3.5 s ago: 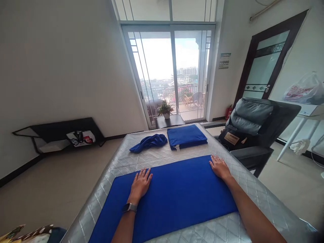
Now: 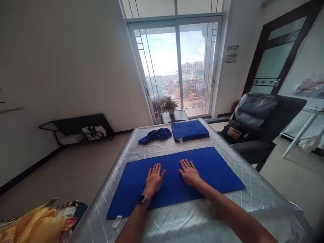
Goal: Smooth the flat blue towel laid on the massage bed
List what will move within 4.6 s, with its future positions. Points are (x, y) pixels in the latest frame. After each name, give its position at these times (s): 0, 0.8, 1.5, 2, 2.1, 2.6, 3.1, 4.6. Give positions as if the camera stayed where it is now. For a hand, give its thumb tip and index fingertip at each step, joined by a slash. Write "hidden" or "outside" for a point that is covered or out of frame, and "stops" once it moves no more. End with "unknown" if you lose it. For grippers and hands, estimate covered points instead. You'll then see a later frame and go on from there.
left hand: (164, 172)/(161, 164) (136, 193)/(132, 183) (136, 209)/(133, 196) unknown
right hand: (179, 169)/(180, 161) (213, 173)/(212, 163) (218, 183)/(220, 172) (224, 183)/(225, 173) (224, 183)/(225, 173) (225, 183)/(227, 173) (225, 182)/(229, 173) (231, 188)/(238, 181)

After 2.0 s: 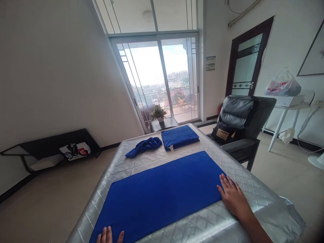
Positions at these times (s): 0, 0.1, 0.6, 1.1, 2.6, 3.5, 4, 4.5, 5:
right hand: (218, 188)/(219, 177) (219, 188)/(218, 177) (220, 188)/(220, 177) (220, 187)/(222, 176) (225, 194)/(231, 184) (227, 196)/(231, 185) (227, 196)/(227, 183) (166, 176)/(166, 169) (180, 166)/(181, 159)

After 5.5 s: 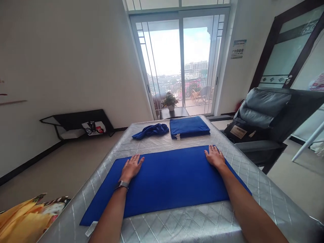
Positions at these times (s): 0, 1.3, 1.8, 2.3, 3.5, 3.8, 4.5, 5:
left hand: (142, 159)/(139, 154) (159, 163)/(165, 157) (168, 159)/(171, 154) (167, 160)/(166, 153) (126, 162)/(121, 158) (126, 160)/(121, 156) (170, 164)/(169, 157) (126, 172)/(125, 166)
right hand: (206, 151)/(210, 146) (164, 160)/(164, 154) (165, 164)/(166, 154) (167, 161)/(168, 153) (210, 151)/(214, 146) (209, 149)/(210, 144) (167, 166)/(168, 157) (210, 158)/(214, 151)

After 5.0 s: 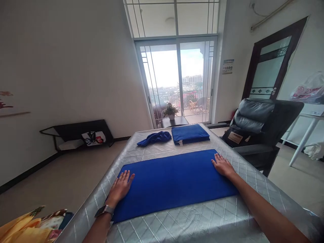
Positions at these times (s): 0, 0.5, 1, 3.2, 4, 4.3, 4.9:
flat blue towel: (172, 182) (173, 182) (173, 181) (173, 181) (172, 184) (173, 186) (174, 188)
left hand: (134, 178)/(131, 172) (127, 179)/(123, 174) (149, 178)/(148, 170) unknown
right hand: (211, 161)/(214, 155) (218, 160)/(220, 155) (197, 166)/(197, 158) (229, 178)/(227, 166) (175, 162)/(176, 156) (198, 157)/(200, 152) (210, 155)/(214, 150)

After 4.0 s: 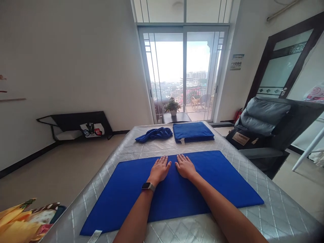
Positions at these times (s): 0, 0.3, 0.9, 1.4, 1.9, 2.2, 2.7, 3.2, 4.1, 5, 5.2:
left hand: (169, 163)/(168, 157) (143, 166)/(142, 160) (125, 167)/(120, 162) (130, 161)/(125, 157) (172, 150)/(175, 147) (176, 159)/(177, 155) (148, 163)/(146, 158) (130, 164)/(127, 159) stops
right hand: (176, 162)/(177, 155) (202, 158)/(203, 152) (215, 156)/(218, 151) (213, 153)/(214, 147) (173, 160)/(173, 152) (172, 165)/(171, 156) (193, 157)/(195, 151) (212, 154)/(215, 149) (209, 154)/(210, 148) (207, 157)/(209, 151) (213, 156)/(213, 151)

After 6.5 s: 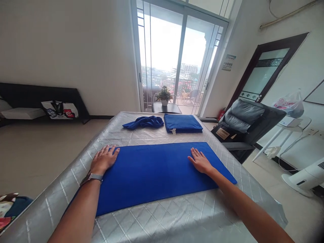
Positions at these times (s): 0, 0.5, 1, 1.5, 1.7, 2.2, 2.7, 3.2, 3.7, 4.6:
right hand: (189, 157)/(191, 150) (209, 153)/(210, 148) (162, 168)/(167, 157) (220, 162)/(223, 156) (211, 164)/(213, 155) (179, 183)/(181, 167) (222, 172)/(224, 163) (164, 169)/(168, 157) (214, 161)/(219, 155) (177, 150)/(180, 144)

